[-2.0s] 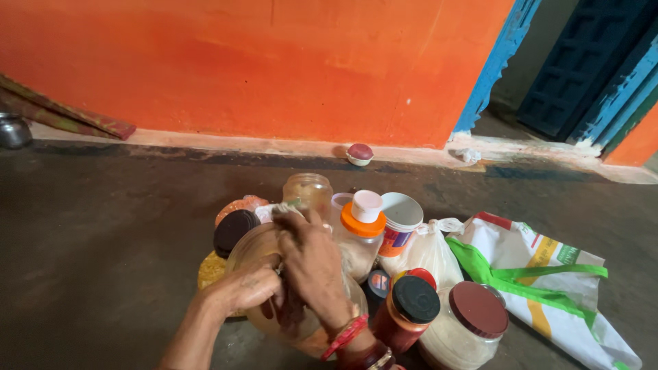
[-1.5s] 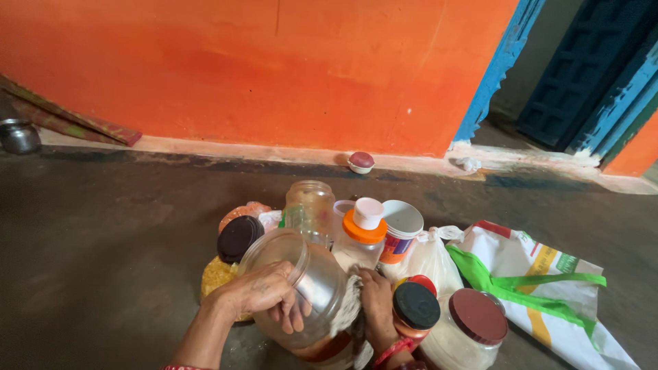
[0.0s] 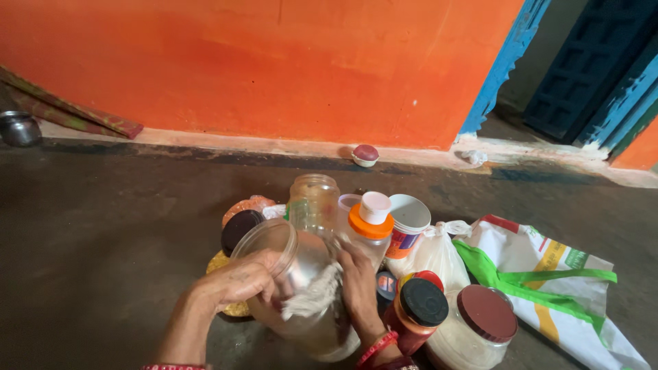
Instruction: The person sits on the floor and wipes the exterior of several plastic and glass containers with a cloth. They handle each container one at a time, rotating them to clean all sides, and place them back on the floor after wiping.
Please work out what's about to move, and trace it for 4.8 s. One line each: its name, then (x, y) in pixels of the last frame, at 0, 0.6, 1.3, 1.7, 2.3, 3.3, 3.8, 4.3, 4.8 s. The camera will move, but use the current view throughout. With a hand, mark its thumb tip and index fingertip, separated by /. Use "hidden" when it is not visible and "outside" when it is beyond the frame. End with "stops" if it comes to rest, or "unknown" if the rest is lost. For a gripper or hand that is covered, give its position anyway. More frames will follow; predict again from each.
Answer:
large clear plastic jar: (298, 290) (307, 293) (284, 303) (299, 288) (290, 275) (286, 289) (284, 292) (282, 281) (276, 287)
frayed off-white cloth: (317, 295) (339, 265) (327, 338) (306, 273) (337, 284) (336, 302) (338, 315) (313, 315) (318, 298)
left hand: (267, 298)/(290, 288) (274, 306)/(285, 283) (313, 261)/(315, 263) (304, 266)/(294, 276) (283, 230)/(283, 248) (258, 228)/(255, 243) (257, 241)/(244, 264) (272, 237)/(259, 261) (297, 249)/(287, 257)
right hand: (342, 249)/(339, 234) (298, 248)/(298, 227) (343, 292)/(338, 266) (321, 232)/(320, 215) (322, 301)/(348, 275) (336, 315)/(351, 290) (354, 275)/(344, 277) (339, 284)/(342, 272) (330, 292)/(331, 264)

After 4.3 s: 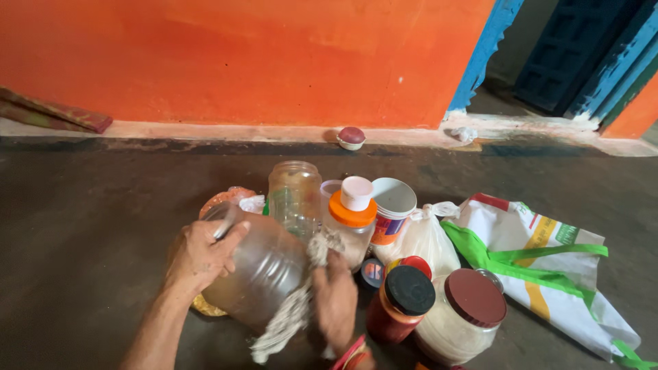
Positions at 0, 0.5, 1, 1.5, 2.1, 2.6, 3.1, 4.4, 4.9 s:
large clear plastic jar: (259, 270) (251, 277) (244, 220) (278, 202) (256, 331) (261, 327) (256, 341) (294, 340) (260, 300)
frayed off-white cloth: (296, 303) (296, 287) (277, 181) (241, 178) (264, 351) (295, 250) (259, 347) (303, 312) (286, 282)
left hand: (246, 225)/(235, 250) (271, 237)/(262, 245) (259, 224)/(255, 227) (152, 151)/(192, 150) (228, 232)/(273, 242) (299, 282)/(299, 283) (223, 258)/(275, 259) (296, 281)/(309, 290) (271, 242)/(289, 245)
right hand: (323, 270)/(326, 257) (309, 281)/(310, 251) (251, 126)/(253, 120) (196, 273)/(202, 216) (290, 309)/(290, 254) (298, 256)/(293, 248) outside/(266, 321) (275, 259)/(275, 260) (278, 280)/(290, 255)

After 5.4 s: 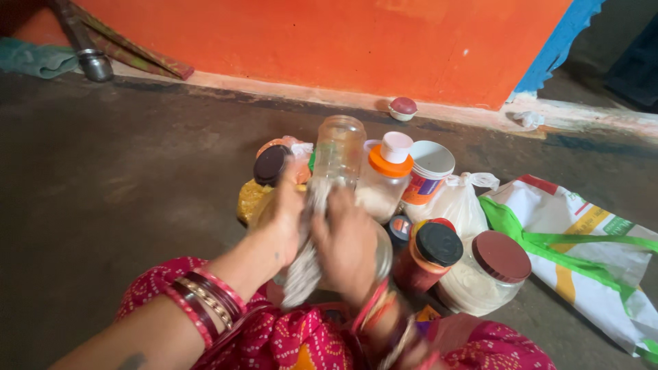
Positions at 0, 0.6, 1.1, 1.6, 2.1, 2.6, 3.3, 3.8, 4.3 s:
large clear plastic jar: (321, 238) (336, 237) (336, 244) (337, 246) (331, 243) (319, 242) (313, 240) (311, 234) (300, 233)
frayed off-white cloth: (311, 247) (345, 222) (333, 208) (312, 219) (347, 220) (324, 219) (309, 218) (351, 243) (318, 243)
left hand: (292, 160)/(332, 190) (353, 207)/(340, 220) (317, 194)/(326, 225) (269, 184)/(305, 204) (346, 226)/(339, 231) (303, 187)/(321, 202) (266, 183)/(288, 199) (315, 216)/(311, 220) (315, 213)/(301, 219)
right hand: (317, 220)/(328, 207) (331, 178)/(332, 184) (320, 219)/(325, 198) (303, 259)/(301, 213) (335, 181)/(332, 184) (314, 249)/(313, 202) (296, 271)/(293, 218) (358, 194)/(359, 200) (332, 208)/(337, 192)

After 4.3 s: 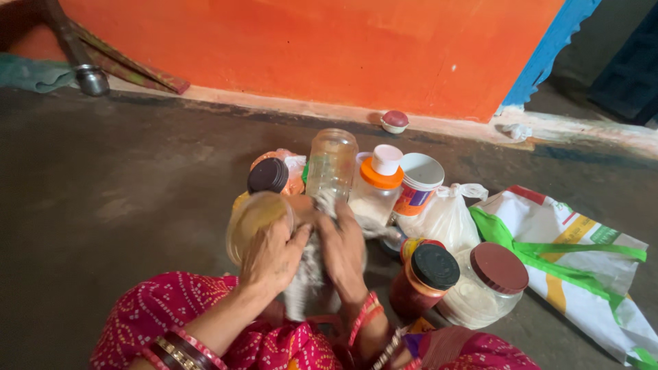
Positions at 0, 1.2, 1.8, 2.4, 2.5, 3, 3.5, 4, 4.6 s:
large clear plastic jar: (293, 250) (309, 270) (307, 249) (301, 281) (290, 271) (319, 279) (315, 271) (328, 278) (305, 251)
frayed off-white cloth: (311, 259) (355, 249) (320, 242) (349, 282) (342, 271) (371, 260) (342, 260) (377, 257) (321, 258)
left hand: (308, 229)/(294, 235) (317, 305)/(302, 306) (317, 248)/(306, 264) (303, 233)/(314, 232) (318, 241)/(323, 234) (335, 341)/(341, 334) (321, 305)/(310, 305) (326, 322)/(338, 322) (298, 269)/(315, 260)
right hand: (326, 223)/(330, 207) (330, 233)/(320, 217) (327, 199)/(322, 190) (350, 239)/(338, 239) (348, 230)/(336, 229) (335, 221)/(337, 233) (337, 219)/(328, 220) (361, 230)/(359, 223) (338, 229)/(334, 206)

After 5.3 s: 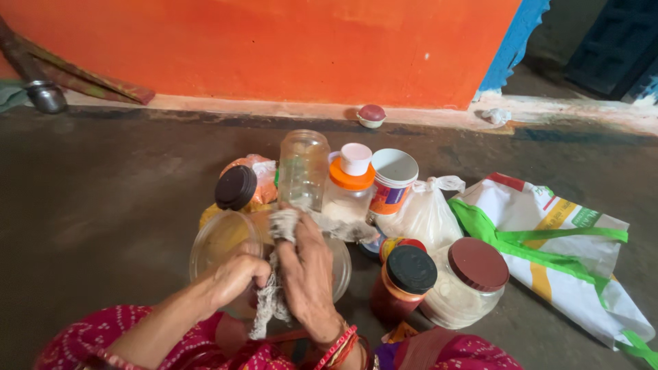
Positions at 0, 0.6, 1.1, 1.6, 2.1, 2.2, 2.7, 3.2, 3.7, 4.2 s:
large clear plastic jar: (270, 261) (260, 265) (275, 272) (260, 253) (256, 247) (250, 248) (265, 247) (257, 272) (285, 271) (269, 245)
frayed off-white cloth: (280, 262) (323, 265) (330, 272) (302, 260) (317, 228) (312, 235) (293, 247) (311, 260) (299, 276) (331, 242)
left hand: (269, 274)/(270, 276) (262, 293)/(282, 295) (282, 312)/(287, 318) (270, 229)/(274, 233) (268, 293)/(293, 267) (256, 299)/(290, 271) (275, 287)/(262, 280) (246, 239)/(275, 233) (276, 312)/(293, 298) (229, 196)/(237, 202)
right hand: (290, 245)/(285, 220) (333, 232)/(329, 219) (316, 217)/(305, 216) (312, 218)/(298, 213) (296, 190)/(294, 200) (302, 193)/(297, 203) (269, 196)/(267, 192) (302, 211)/(309, 212) (285, 220)/(286, 216) (360, 201)/(348, 197)

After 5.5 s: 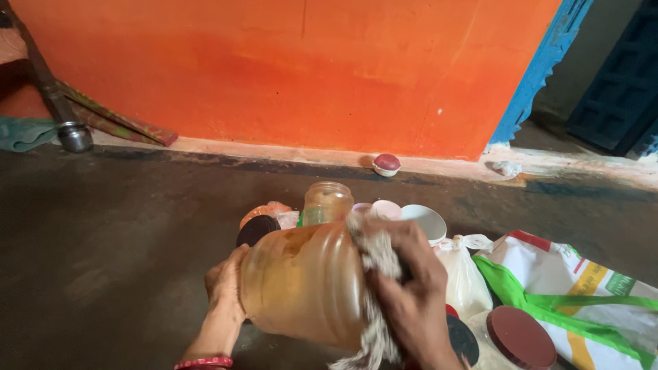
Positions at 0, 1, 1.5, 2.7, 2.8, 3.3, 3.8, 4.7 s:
large clear plastic jar: (308, 286) (304, 277) (281, 264) (336, 294) (336, 294) (331, 292) stops
frayed off-white cloth: (375, 288) (391, 292) (385, 336) (396, 355) (394, 356) (356, 367) (332, 355) (337, 363)
dark brown round lid: (257, 230) (257, 230) (257, 230) (257, 230) (257, 230) (257, 230) (258, 247) (266, 258)
left hand: (243, 245)/(245, 253) (233, 246)/(236, 253) (202, 221)/(204, 244) (373, 280)/(357, 274) (375, 280)/(359, 272) (314, 229)/(312, 218) (273, 240)/(229, 224) (267, 243)/(261, 241)
right hand: (378, 278)/(371, 240) (382, 257)/(380, 240) (375, 295)/(370, 284) (375, 329)/(364, 328) (371, 330)/(360, 327) (334, 362)/(326, 345) (334, 369)/(326, 352) outside/(326, 364)

